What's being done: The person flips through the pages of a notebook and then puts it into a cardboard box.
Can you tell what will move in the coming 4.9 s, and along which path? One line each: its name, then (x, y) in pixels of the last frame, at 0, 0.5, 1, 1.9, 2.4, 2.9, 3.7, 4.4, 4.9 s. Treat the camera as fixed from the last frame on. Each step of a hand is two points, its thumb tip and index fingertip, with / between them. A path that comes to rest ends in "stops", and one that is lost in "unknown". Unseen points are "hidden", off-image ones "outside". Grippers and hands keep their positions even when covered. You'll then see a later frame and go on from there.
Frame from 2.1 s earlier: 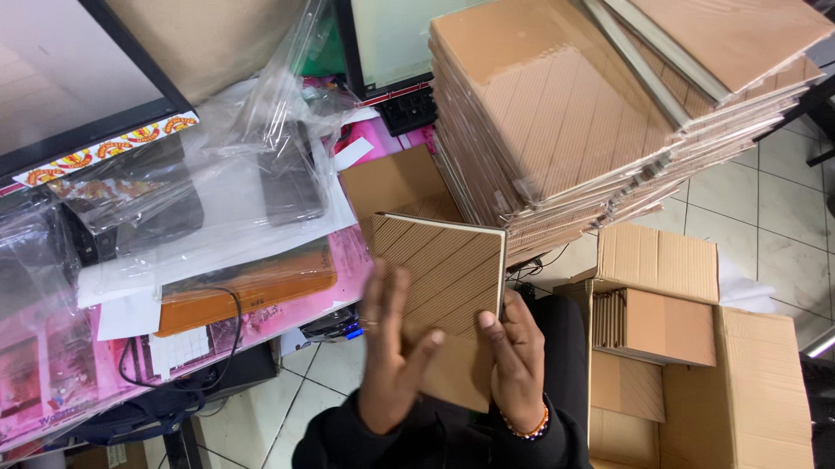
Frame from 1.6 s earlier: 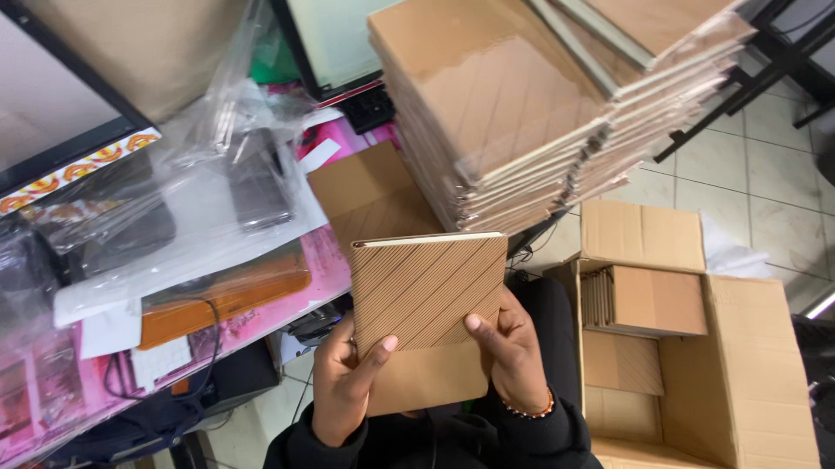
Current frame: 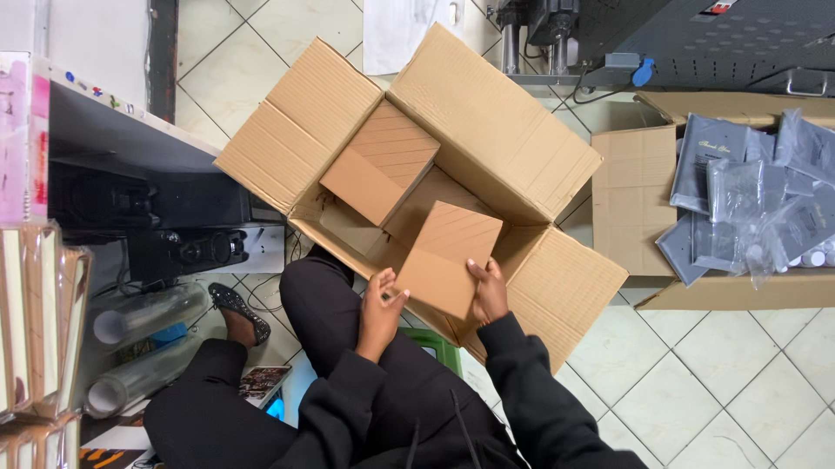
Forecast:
tan notebook with diagonal stripes: (449, 258) (433, 217) (436, 216) (417, 228) stops
left hand: (406, 292)/(390, 271) (413, 288)/(402, 267) (414, 282)/(405, 263) outside outside outside outside outside outside
right hand: (468, 259)/(474, 249) (450, 242)/(458, 233) (435, 240)/(460, 231) (166, 463)/(155, 434) outside outside outside outside outside

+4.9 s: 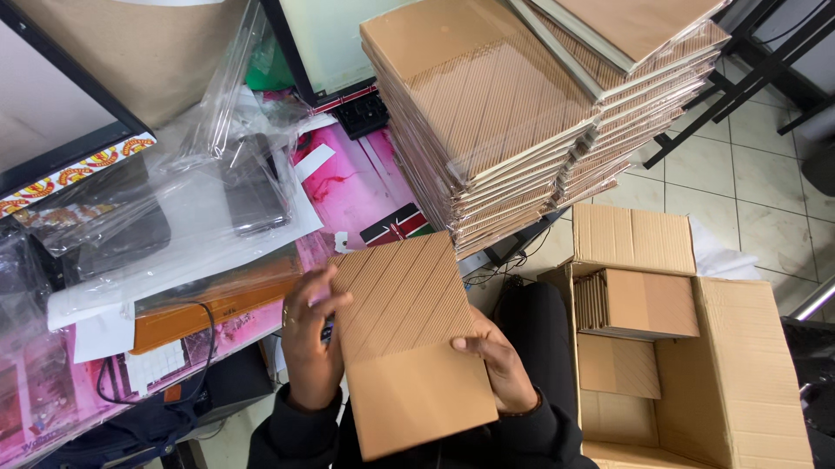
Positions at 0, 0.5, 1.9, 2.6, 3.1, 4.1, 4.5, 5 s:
tan notebook with diagonal stripes: (412, 344) (386, 287) (350, 300) (338, 302) (342, 304) (352, 290) (363, 294) (358, 295)
left hand: (346, 306)/(348, 295) (396, 322)/(366, 265) (292, 324)/(314, 286) (298, 312)/(297, 268) (290, 316)/(288, 280) (266, 301)/(278, 275) (269, 325)/(266, 311) (275, 313)/(279, 287)
right hand: (456, 342)/(434, 305) (397, 305)/(396, 267) (393, 296)/(383, 287) (381, 316)/(372, 292) (400, 303)/(389, 292) (440, 272)/(421, 272) (444, 271)/(428, 274) (428, 271)/(402, 266)

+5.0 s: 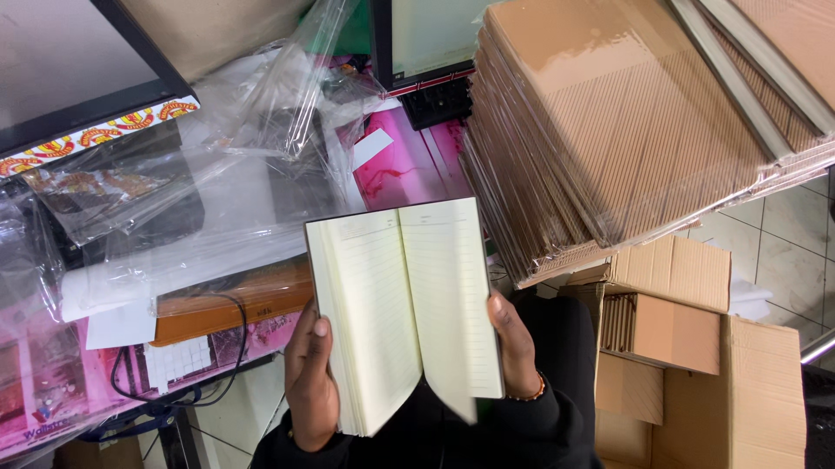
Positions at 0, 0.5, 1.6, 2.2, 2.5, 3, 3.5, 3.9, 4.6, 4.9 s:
tan notebook with diagonal stripes: (408, 310) (416, 308) (522, 365) (581, 357) (677, 359) (682, 367) (715, 382) (706, 380) (664, 395) (642, 406)
left hand: (320, 324)/(321, 288) (334, 322)/(342, 285) (481, 378)/(460, 329) (550, 368)/(535, 320) (652, 375)/(634, 332) (658, 373)/(643, 342) (699, 397)/(681, 370) (689, 392)/(677, 376) (644, 394)/(635, 368) (614, 392)/(601, 368)
right hand: (495, 299)/(459, 283) (506, 288)/(483, 277) (555, 367)/(539, 324) (689, 466)/(614, 390) (585, 453)/(573, 439) (600, 451)/(585, 419) (730, 465)/(721, 409) (735, 439)/(751, 393) (690, 422)/(673, 412) (646, 440)/(647, 432)

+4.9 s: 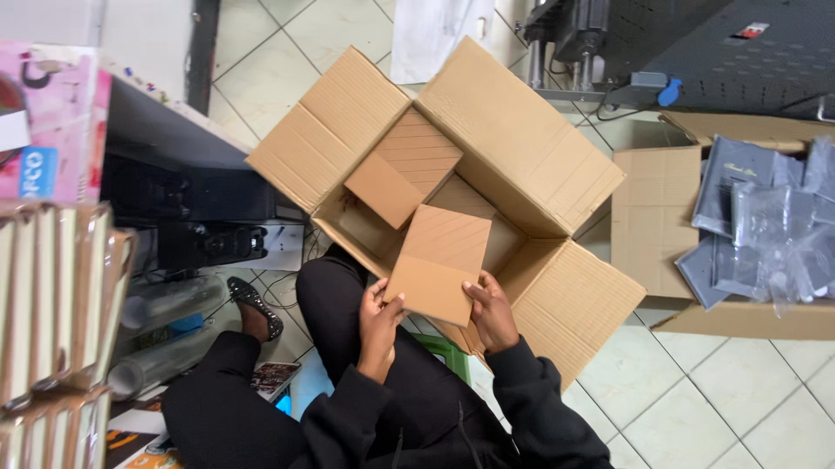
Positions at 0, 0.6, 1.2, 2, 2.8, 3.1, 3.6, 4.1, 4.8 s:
tan notebook with diagonal stripes: (438, 264) (451, 217) (453, 219) (448, 226) (448, 235) stops
left hand: (404, 295)/(387, 279) (427, 252)/(409, 248) (435, 238)/(424, 248) (430, 244)/(415, 248) (221, 427)/(228, 380) outside outside outside outside
right hand: (466, 283)/(468, 268) (449, 243)/(466, 237) (438, 249)/(469, 237) (443, 252)/(465, 244) (455, 255)/(458, 234) (316, 342)/(304, 315) outside outside outside

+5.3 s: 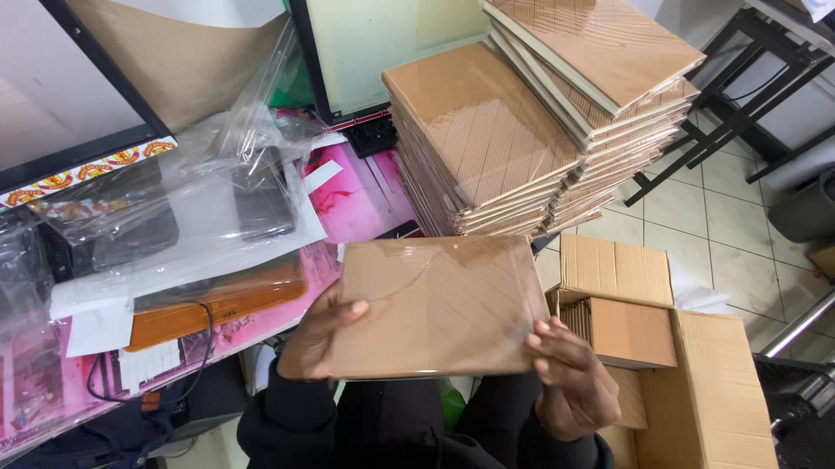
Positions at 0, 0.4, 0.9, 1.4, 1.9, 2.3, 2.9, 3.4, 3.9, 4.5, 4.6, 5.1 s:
plastic-wrapped tan notebook: (437, 306) (409, 306) (405, 315) (396, 320) (383, 318) (359, 320) (302, 316) (316, 335) (325, 344) (331, 346) (336, 348) (346, 358)
left hand: (363, 308)/(389, 263) (341, 332)/(334, 290) (335, 326)/(342, 296) (325, 339)/(321, 304) (316, 339)/(310, 307) (290, 346)/(287, 313) (228, 354)/(215, 316) (243, 355)/(235, 320) (243, 359)/(248, 327) (255, 360)/(250, 329) (260, 361)/(257, 331) (272, 372)/(271, 333)
right hand: (548, 364)/(538, 366) (489, 390)/(512, 342) (530, 354)/(524, 355) (534, 329)/(535, 327) (464, 334)/(486, 307) (472, 304)/(471, 310) (439, 313)/(414, 282) (422, 287)/(422, 298) (437, 289)/(460, 282) (455, 319)/(433, 300) (449, 323)/(437, 291) (460, 304)/(465, 282)

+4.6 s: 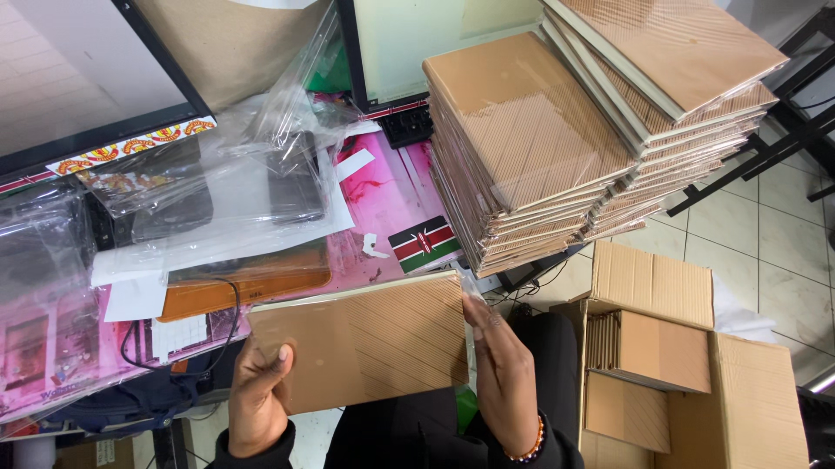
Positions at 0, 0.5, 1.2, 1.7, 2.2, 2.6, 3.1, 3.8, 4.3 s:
plastic-wrapped tan notebook: (359, 343) (368, 354) (371, 359) (370, 365) (395, 348) (410, 356) (406, 365) (365, 374) (367, 340)
left hand: (285, 349)/(284, 318) (296, 361)/(297, 321) (297, 363)/(300, 330) (297, 358)/(302, 326) (295, 339)/(311, 344) (311, 341)/(319, 355) (298, 355)/(308, 374) (249, 371)/(254, 397) (273, 407)/(262, 387)
right hand: (477, 332)/(467, 298) (489, 313)/(497, 290) (524, 325)/(531, 314) (472, 347)/(450, 334) (492, 334)/(475, 325) (500, 337)/(475, 326) (506, 336)/(480, 319) (462, 337)/(441, 328) (456, 324)/(439, 300)

